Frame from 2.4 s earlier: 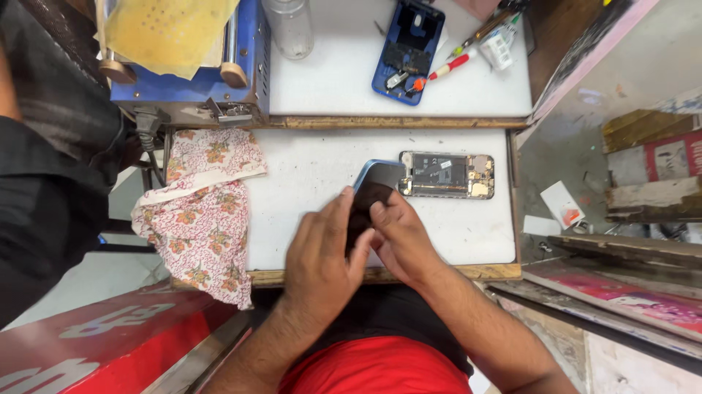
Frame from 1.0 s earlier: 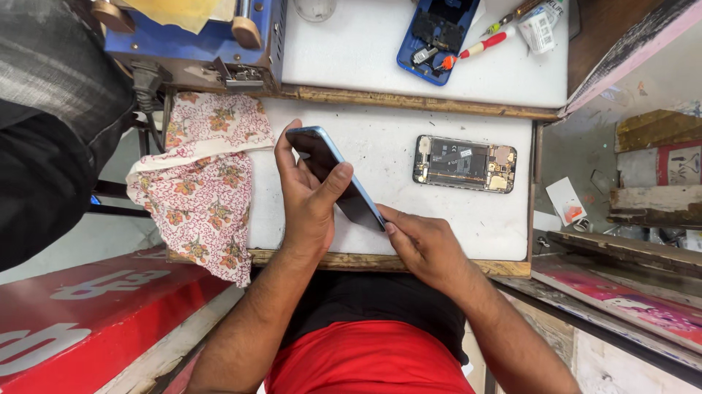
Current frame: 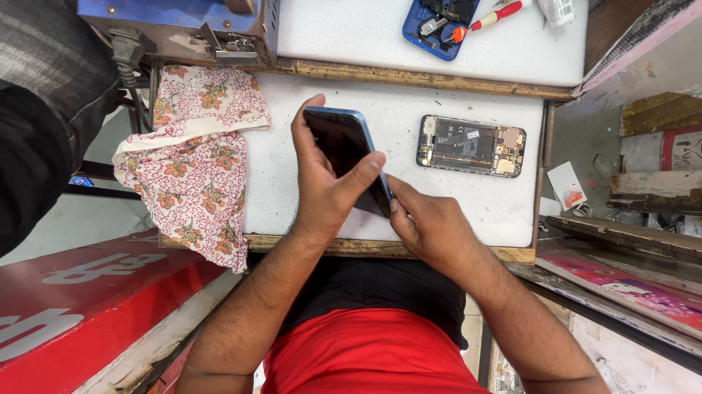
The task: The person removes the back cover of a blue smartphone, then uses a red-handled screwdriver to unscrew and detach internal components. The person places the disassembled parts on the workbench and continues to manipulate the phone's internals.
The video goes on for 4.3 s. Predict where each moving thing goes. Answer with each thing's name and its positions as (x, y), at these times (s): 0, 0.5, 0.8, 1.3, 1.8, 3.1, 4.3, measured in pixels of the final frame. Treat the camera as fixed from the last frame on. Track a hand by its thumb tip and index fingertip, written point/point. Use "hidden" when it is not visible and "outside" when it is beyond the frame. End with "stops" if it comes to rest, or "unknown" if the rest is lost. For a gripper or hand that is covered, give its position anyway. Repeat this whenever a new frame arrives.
blue smartphone: (349, 159) (370, 160) (373, 158) (376, 157) (377, 156) (417, 186) (357, 156)
left hand: (377, 159)/(325, 100) (394, 192)/(344, 94) (398, 189)/(344, 87) (398, 186)/(347, 87) (398, 185)/(348, 90) (420, 211)/(390, 135) (333, 147)/(294, 87)
right hand: (393, 209)/(384, 176) (403, 177)/(403, 141) (407, 176)/(402, 146) (408, 179)/(401, 144) (410, 175)/(402, 144) (460, 182)/(444, 161) (414, 209)/(415, 165)

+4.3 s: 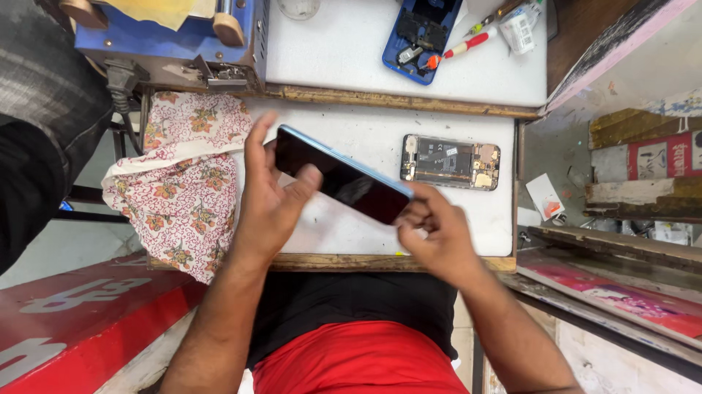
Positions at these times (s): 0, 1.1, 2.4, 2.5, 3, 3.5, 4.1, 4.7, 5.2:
blue smartphone: (342, 175) (364, 189) (366, 174) (369, 174) (332, 174) (339, 181) (342, 180) stops
left hand: (319, 168)/(280, 113) (355, 169)/(337, 143) (388, 219)/(324, 142) (384, 222)/(327, 143) (351, 220)/(294, 141) (350, 221)/(300, 147) stops
right hand: (399, 223)/(398, 181) (415, 226)/(394, 203) (401, 194)/(392, 147) (406, 192)/(396, 151) (434, 153)/(425, 139) (426, 165)/(421, 148) (417, 151)/(422, 141) (421, 156)/(423, 141) (421, 139)/(423, 133)

